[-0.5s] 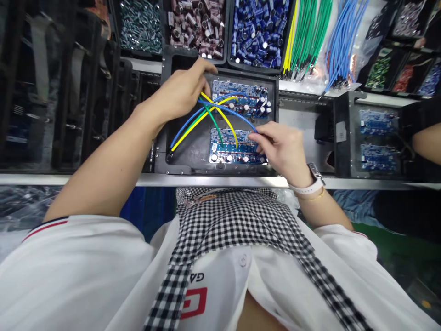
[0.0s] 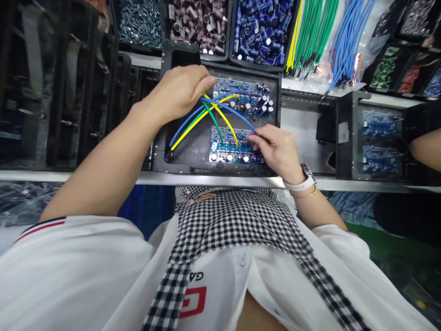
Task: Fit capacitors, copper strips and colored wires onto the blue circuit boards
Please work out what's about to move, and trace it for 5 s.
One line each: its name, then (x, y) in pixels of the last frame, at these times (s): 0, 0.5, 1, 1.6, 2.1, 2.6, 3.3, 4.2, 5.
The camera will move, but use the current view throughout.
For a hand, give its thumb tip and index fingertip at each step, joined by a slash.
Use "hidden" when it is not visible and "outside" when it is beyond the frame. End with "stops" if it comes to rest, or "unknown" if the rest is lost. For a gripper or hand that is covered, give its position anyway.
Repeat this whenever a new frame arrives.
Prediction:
yellow wire: (225, 118) hidden hidden (239, 112) (239, 112) (239, 112) hidden hidden hidden
green wire: (214, 120) (207, 120) (202, 120) (223, 112) (223, 112) (223, 112) hidden hidden hidden
black tray with two blue circuit boards: (380, 140) (380, 140) (391, 142) (400, 145) (387, 139) (356, 137) (276, 115) (218, 117) (217, 107)
right hand: (251, 137)/(250, 144) (248, 143)/(246, 145) (211, 157)/(205, 117) (338, 148)/(359, 139) (326, 157)/(323, 153) (374, 143)/(368, 143) (328, 141)/(338, 109) (274, 142)/(284, 118) (280, 58)/(273, 56)

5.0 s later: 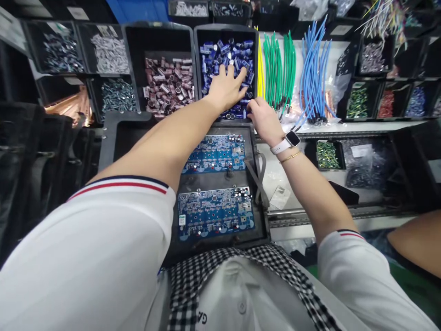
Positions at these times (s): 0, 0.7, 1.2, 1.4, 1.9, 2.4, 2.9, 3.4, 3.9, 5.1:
handful of blue capacitors: hidden (224, 51) (224, 60) (210, 78) (205, 174) (215, 213) (202, 251) (205, 250) (203, 233) (209, 223)
blue capacitor: (248, 110) (235, 153) (236, 149) (237, 150) stops
left hand: (248, 89)/(244, 69) (224, 42)/(227, 50) (230, 51)/(240, 44) (215, 67)/(243, 72) (213, 162)/(228, 152) (235, 193)/(237, 197) (218, 225)/(231, 226) (217, 230)/(233, 230) (223, 211)/(227, 214) (223, 202)/(229, 202)
right hand: (251, 112)/(245, 111) (239, 152)/(236, 151) (239, 149)/(236, 150) (243, 148)/(235, 151) (290, 131)/(280, 132) (242, 208)/(228, 195) (250, 173)/(239, 174) (239, 167)/(238, 166) (248, 159)/(245, 156) (250, 158)/(244, 157)

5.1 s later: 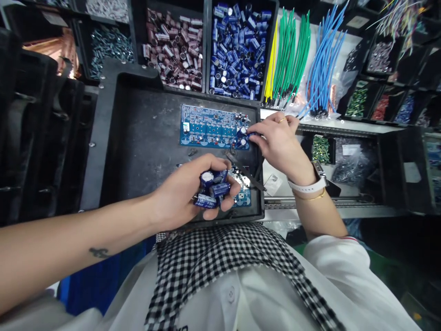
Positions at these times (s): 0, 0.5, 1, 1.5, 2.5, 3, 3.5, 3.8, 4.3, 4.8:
handful of blue capacitors: (214, 188) (216, 185) (221, 189) (211, 222) (208, 212) (210, 215) (221, 257) (212, 267) (219, 253) (227, 260)
left hand: (229, 169)/(234, 169) (232, 164)/(237, 165) (234, 162)/(241, 176) (227, 202)/(240, 197) (219, 191)/(230, 188) (220, 185)/(226, 205) (240, 240)/(253, 231) (234, 237)/(236, 241) (233, 219)/(233, 248) (235, 241)/(244, 242)
right hand: (255, 136)/(247, 136) (256, 137)/(247, 136) (243, 167)/(243, 157) (253, 148)/(253, 139) (254, 145)/(256, 143) (255, 158)/(244, 148) (253, 197)/(242, 193) (243, 198)/(238, 191) (242, 231)/(231, 211) (252, 211)/(241, 206)

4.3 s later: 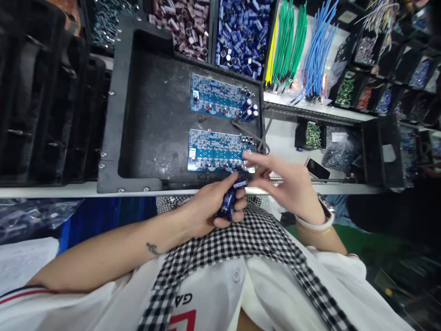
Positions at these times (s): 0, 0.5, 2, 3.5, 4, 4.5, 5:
handful of blue capacitors: (229, 200) (236, 207) (232, 198) hidden hidden hidden hidden
blue capacitor: hidden hidden hidden (269, 168) (261, 163) (257, 167) hidden
handful of brown capacitors: hidden hidden hidden hidden hidden (194, 104) (202, 179)
left hand: (241, 172)/(242, 195) (243, 192)/(252, 191) (246, 181)/(252, 180) unknown
right hand: (250, 179)/(241, 160) (257, 169)/(246, 166) (262, 161)/(255, 157) (272, 176)/(273, 167) (264, 170)/(264, 164) (260, 175)/(259, 171) (232, 151)/(225, 140)

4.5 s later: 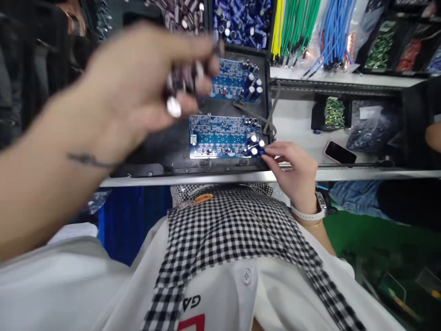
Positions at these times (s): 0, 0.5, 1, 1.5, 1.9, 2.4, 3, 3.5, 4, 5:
handful of brown capacitors: (185, 83) (196, 161) (171, 139) (161, 139) (165, 137) (155, 131) (149, 141) (162, 189) (175, 212) (183, 211)
left hand: (205, 72)/(223, 81) (222, 121)/(224, 143) (181, 102)/(201, 103) (185, 96)/(191, 98) (178, 107)/(190, 106) (170, 103)/(171, 108) (166, 106)/(160, 114) (180, 144)/(185, 148) (190, 185)/(191, 190) (199, 182)/(215, 177)
right hand: (266, 159)/(264, 155) (226, 129)/(219, 118) (231, 85)/(221, 91) (195, 99)/(179, 94) (210, 84)/(203, 88) (179, 102)/(170, 93) (188, 83)/(184, 87) (184, 136)/(170, 131) (192, 156)/(187, 151) (215, 152)/(207, 153)

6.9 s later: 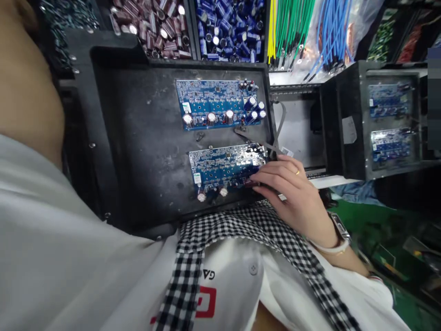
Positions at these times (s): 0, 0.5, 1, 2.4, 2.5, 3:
bunch of copper strips: hidden hidden hidden (140, 136) (141, 138) (172, 146)
right hand: (259, 188)/(251, 180) (254, 189)/(241, 183) (252, 196)/(241, 192) (210, 89)/(207, 101) (211, 88)/(209, 101) (207, 115)/(193, 128)

